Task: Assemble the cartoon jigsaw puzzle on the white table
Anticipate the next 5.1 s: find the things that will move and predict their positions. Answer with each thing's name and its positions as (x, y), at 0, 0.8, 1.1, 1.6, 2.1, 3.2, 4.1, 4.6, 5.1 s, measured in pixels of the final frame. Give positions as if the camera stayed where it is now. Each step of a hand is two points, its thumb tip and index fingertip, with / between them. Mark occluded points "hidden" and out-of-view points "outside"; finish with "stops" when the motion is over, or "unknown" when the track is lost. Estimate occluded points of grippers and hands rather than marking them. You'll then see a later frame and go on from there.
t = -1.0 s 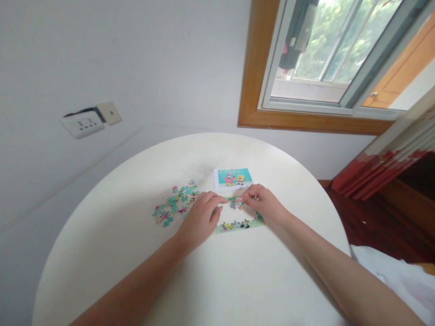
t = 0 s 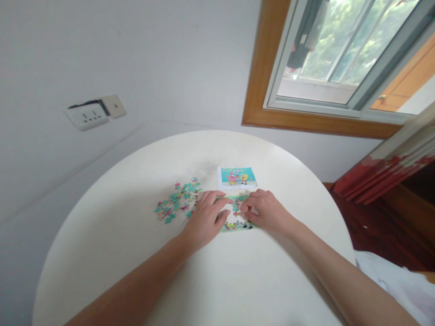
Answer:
left hand: (226, 211)/(234, 204) (227, 211)/(234, 205) (227, 211)/(234, 205) (226, 212)/(234, 206) (226, 212)/(233, 206) (201, 189)/(208, 186) (189, 187)/(195, 182) (177, 184)/(184, 180) (163, 212)/(165, 201)
right hand: (244, 213)/(242, 213) (237, 213)/(239, 209) (238, 213)/(240, 209) (243, 211)/(239, 209) (249, 211)/(236, 214) (252, 203)/(241, 206) (256, 197)/(246, 199) stops

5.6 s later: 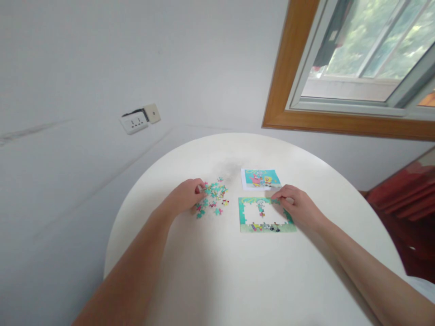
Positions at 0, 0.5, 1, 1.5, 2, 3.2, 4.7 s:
bright pink jigsaw piece: (204, 186) (203, 186) (205, 188) (202, 192) (204, 193) (206, 196) (206, 196)
left hand: (205, 195)/(204, 192) (202, 190)/(204, 187) (204, 194)/(204, 193) (200, 193)/(201, 193) (202, 194)/(203, 193) (199, 203)/(195, 207) (199, 192)/(197, 192)

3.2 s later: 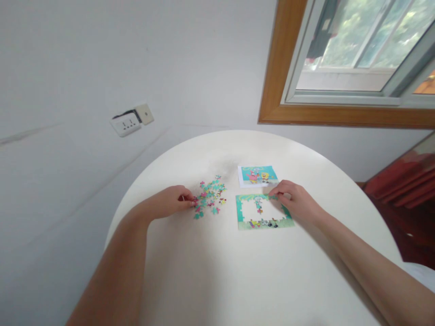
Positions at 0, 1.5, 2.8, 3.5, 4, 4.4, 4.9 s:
pink and white jigsaw piece: (211, 204) (211, 204) (211, 204) (211, 204) (210, 205) (212, 202) (216, 195)
dark pink jigsaw piece: (194, 200) (196, 192) (194, 190) hidden hidden hidden hidden
left hand: (196, 203)/(192, 207) (196, 192)/(194, 192) (193, 190)/(194, 185) (196, 199)/(203, 198) (194, 194)/(200, 193) stops
right hand: (279, 194)/(269, 197) (279, 195)/(270, 197) (280, 195)/(270, 198) (228, 192)/(221, 193) (215, 205)/(211, 202) (216, 205)/(213, 201) (218, 199)/(219, 196)

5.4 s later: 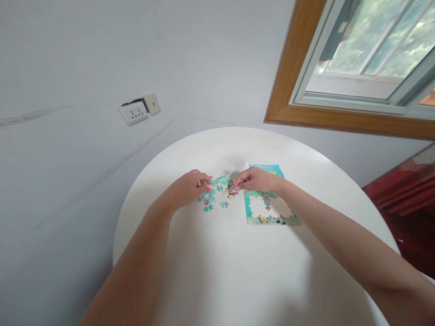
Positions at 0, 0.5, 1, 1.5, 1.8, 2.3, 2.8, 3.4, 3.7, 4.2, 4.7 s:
pink and white jigsaw piece: (232, 190) (241, 189) (259, 200) (262, 205) stops
left hand: (209, 186)/(210, 186) (236, 186)/(236, 190) (258, 199)/(255, 202) (258, 200)/(258, 203) (259, 200)/(256, 202) (258, 202)/(254, 202) (258, 202)/(260, 200) (258, 199)/(260, 197) (256, 200)/(259, 198) (227, 176)/(229, 174) (211, 171)/(214, 169)
right hand: (236, 190)/(233, 192) (245, 187)/(241, 189) (284, 200)/(270, 199) (283, 210)/(267, 208) (283, 210)/(267, 208) (282, 209)/(266, 207) (281, 210)/(268, 210) (281, 210)/(267, 208) (283, 211)/(267, 209) (278, 209)/(265, 204) (291, 198)/(277, 193)

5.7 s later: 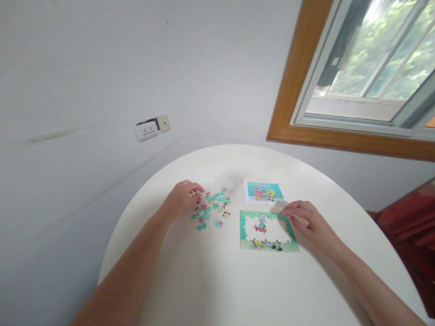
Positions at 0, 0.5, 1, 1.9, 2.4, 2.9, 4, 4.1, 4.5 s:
bright pink jigsaw piece: (199, 201) (205, 205) (219, 204) (261, 225) (261, 231) (260, 233) (255, 231) (254, 231) (257, 235)
left hand: (200, 194)/(204, 194) (205, 206)/(204, 207) (222, 205)/(218, 206) (264, 227)/(260, 227) (247, 222)/(251, 224) (249, 236)/(254, 231) (253, 225)/(251, 229) stops
right hand: (292, 216)/(281, 215) (291, 216)/(281, 216) (291, 216)/(280, 215) (269, 222)/(266, 225) (268, 229)/(266, 233) (266, 232)/(266, 237) (269, 230)/(266, 234) (269, 230)/(266, 234) (266, 245)/(263, 247)

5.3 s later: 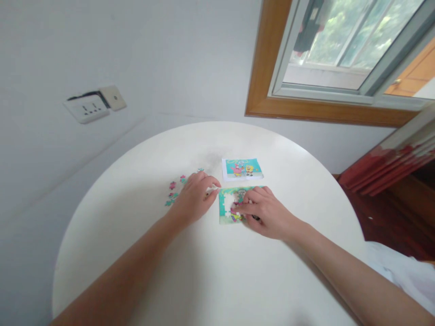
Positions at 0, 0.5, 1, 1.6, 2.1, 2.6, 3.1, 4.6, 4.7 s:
dark pink jigsaw piece: (173, 185) (173, 185) (171, 187) (176, 186) (175, 186) (174, 185) (172, 187) (243, 199) (244, 199)
left hand: (215, 189)/(218, 188) (150, 170)/(153, 168) (173, 187)/(171, 185) (179, 187)/(174, 185) (175, 187)/(173, 187) (173, 188)/(175, 187) (172, 189)/(175, 186) (231, 212)/(235, 212) (232, 215)/(236, 213)
right hand: (247, 215)/(234, 213) (250, 212)/(234, 209) (254, 204)/(240, 202) (255, 204)/(240, 203) (256, 205)/(241, 203) (203, 186)/(197, 183) (182, 185)/(181, 185) (244, 202)/(244, 200) (245, 201)/(245, 201)

